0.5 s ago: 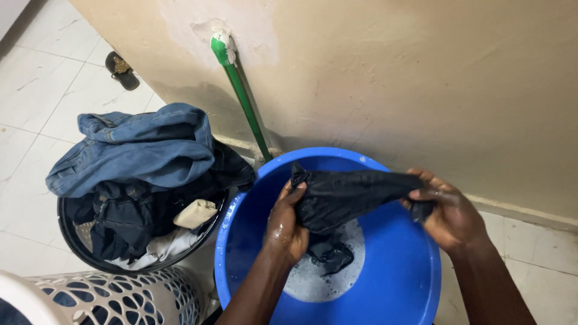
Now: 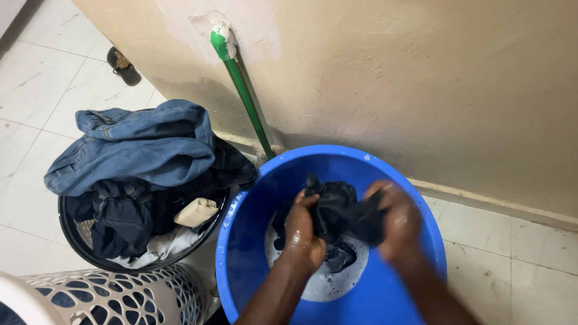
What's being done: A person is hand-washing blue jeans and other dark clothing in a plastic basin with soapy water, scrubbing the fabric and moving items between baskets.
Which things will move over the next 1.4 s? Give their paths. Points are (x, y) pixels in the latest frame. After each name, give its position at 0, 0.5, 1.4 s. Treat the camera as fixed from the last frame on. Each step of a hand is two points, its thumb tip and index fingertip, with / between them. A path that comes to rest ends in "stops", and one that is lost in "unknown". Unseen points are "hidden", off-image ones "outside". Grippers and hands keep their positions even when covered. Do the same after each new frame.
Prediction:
small wet black garment: (345, 215) (326, 231) (325, 233)
left hand: (318, 198)/(315, 185) (336, 218)/(335, 217) (322, 222)/(316, 208)
right hand: (384, 204)/(374, 200) (327, 225)/(328, 236) (323, 225)/(323, 221)

